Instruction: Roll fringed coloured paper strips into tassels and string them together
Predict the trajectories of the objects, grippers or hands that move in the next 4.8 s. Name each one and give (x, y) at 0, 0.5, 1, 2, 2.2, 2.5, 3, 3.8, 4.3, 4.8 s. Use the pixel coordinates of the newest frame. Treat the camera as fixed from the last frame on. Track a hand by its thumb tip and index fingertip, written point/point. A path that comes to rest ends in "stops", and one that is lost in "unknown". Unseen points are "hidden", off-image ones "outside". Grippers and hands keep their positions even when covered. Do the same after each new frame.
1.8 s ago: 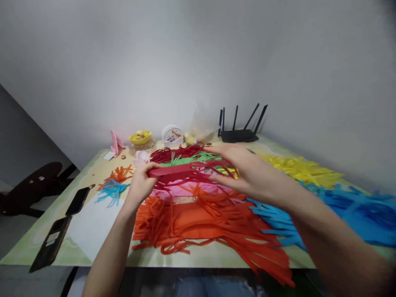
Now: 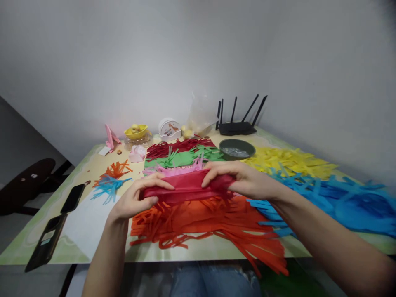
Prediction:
dark red fringed paper strip: (187, 186) (186, 183) (187, 186) (188, 191) (188, 193) (188, 195) (187, 197) (188, 196) (189, 200) (187, 195)
left hand: (162, 199)/(172, 190) (170, 185)/(169, 183) (167, 187)/(172, 185) (173, 193)/(170, 195) (171, 194)/(171, 193) (168, 199)/(173, 200) (172, 200)/(170, 204) (173, 199)/(177, 196) (179, 206)/(184, 203) (177, 201)/(188, 199)
right hand: (223, 185)/(205, 190) (206, 180)/(196, 165) (211, 184)/(205, 183) (206, 187)/(205, 188) (205, 189)/(201, 186) (209, 193)/(199, 194) (210, 197)/(204, 201) (205, 196)/(196, 196) (209, 204)/(195, 209) (196, 198)/(188, 195)

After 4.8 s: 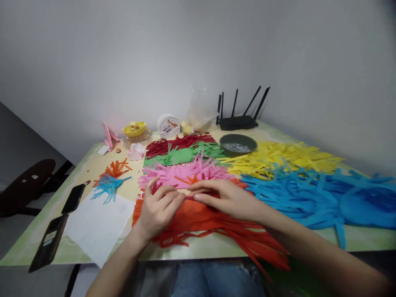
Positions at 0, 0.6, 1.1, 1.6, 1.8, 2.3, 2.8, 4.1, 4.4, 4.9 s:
dark red fringed paper strip: (186, 196) (169, 180) (162, 182) (172, 190) (173, 191) (174, 193) (175, 191) (171, 194) (169, 192) (171, 189)
left hand: (176, 202)/(187, 200) (165, 181)/(169, 176) (142, 171)/(144, 172) (161, 175)/(158, 174) (164, 176)/(162, 174) (168, 176)/(166, 177) (168, 176)/(167, 177) (169, 182)/(171, 183) stops
right hand: (195, 199)/(187, 196) (172, 174)/(169, 177) (214, 132)/(213, 134) (225, 144)/(226, 142) (229, 145)/(230, 143) (233, 145)/(235, 143) (226, 147)/(228, 144) (171, 181)/(172, 181) (170, 178)/(170, 179) (168, 176)/(171, 179)

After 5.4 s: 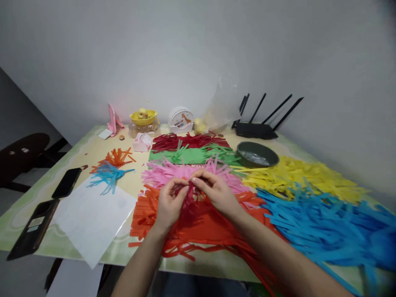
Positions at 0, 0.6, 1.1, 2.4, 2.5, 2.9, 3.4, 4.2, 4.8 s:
dark red fringed paper strip: (190, 199) (187, 204) (183, 205) (182, 206) (177, 202) (180, 207) (79, 188) (104, 176) (104, 176)
left hand: (189, 187)/(187, 185) (187, 186)/(186, 183) (186, 186)/(185, 187) (184, 185)/(183, 183) (182, 184)/(180, 182) (185, 187)/(185, 185) (94, 172)/(100, 169) (157, 172)/(159, 170) (186, 187)/(186, 186)
right hand: (192, 179)/(192, 183) (192, 181)/(189, 183) (193, 181)/(192, 184) (201, 175)/(199, 180) (207, 169)/(204, 173) (189, 181)/(189, 186) (207, 192)/(199, 187) (198, 193)/(192, 194) (236, 176)/(234, 172)

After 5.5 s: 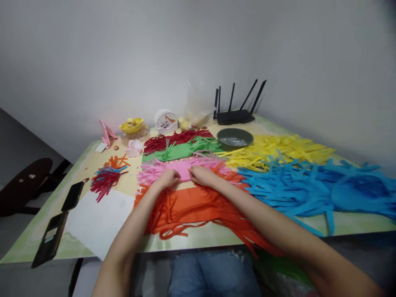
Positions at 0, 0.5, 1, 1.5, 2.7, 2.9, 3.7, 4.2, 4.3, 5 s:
pink fringed paper strip: (183, 170) (183, 171) (174, 168) (131, 147) (174, 174) (179, 178) (180, 181) (173, 181) (174, 180) (179, 177)
left hand: (181, 180)/(180, 179) (181, 178)/(179, 177) (172, 162)/(174, 160) (114, 139)/(115, 142) (162, 174)/(162, 179) (157, 176)/(162, 174) (143, 188)/(157, 193) (153, 205)/(164, 197) (162, 200)/(168, 182) (169, 182)/(156, 192)
right hand: (189, 179)/(190, 175) (189, 178)/(190, 175) (173, 183)/(173, 177) (181, 165)/(182, 164) (188, 169)/(188, 170) (201, 173)/(192, 172) (214, 185)/(197, 177) (191, 178)/(193, 183) (190, 179)/(192, 184) (193, 176)/(209, 175)

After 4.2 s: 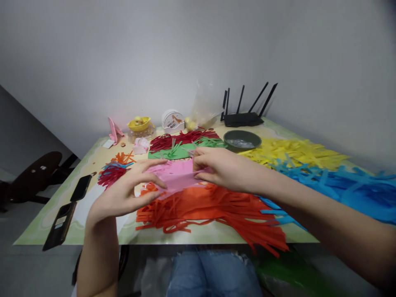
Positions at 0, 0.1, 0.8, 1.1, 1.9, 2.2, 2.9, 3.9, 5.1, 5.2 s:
pink fringed paper strip: (179, 176) (180, 174) (186, 172) (187, 170) (188, 179) (188, 181) (189, 181) (193, 187) (198, 195) (199, 194)
left hand: (162, 194)/(172, 188) (170, 190)/(176, 174) (177, 174)/(164, 184) (177, 176)/(167, 177) (166, 186)/(171, 188) (174, 185)/(169, 187) (175, 184)/(178, 181) (177, 189)/(177, 191) (195, 195)/(200, 200) (194, 194)/(198, 201)
right hand: (198, 173)/(200, 177) (197, 173)/(199, 178) (201, 170)/(217, 170) (201, 168)/(212, 169) (216, 180)/(208, 186) (210, 183)/(204, 187) (210, 181)/(205, 181) (212, 186)/(210, 187) (217, 196)/(204, 203) (218, 196)/(205, 204)

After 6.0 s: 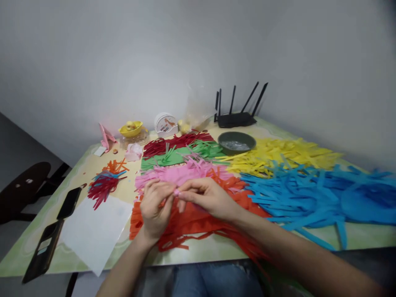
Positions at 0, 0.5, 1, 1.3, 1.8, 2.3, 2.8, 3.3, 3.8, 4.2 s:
pink fringed paper strip: (176, 193) (168, 177) (167, 182) (173, 185) (177, 190) (177, 193) (179, 192) (174, 186) stops
left hand: (172, 194)/(176, 191) (163, 169)/(163, 169) (152, 169)/(152, 174) (161, 171)/(161, 172) (174, 173)/(174, 172) (173, 174)/(175, 177) (174, 174)/(175, 176) (171, 175)/(173, 175) (173, 178)/(176, 176) (172, 178)/(174, 177)
right hand: (178, 197)/(175, 202) (172, 171)/(169, 171) (230, 142)/(231, 139) (231, 141)/(232, 140) (205, 152)/(202, 150) (176, 174)/(170, 172) (177, 173)/(172, 172) (173, 173)/(173, 173) stops

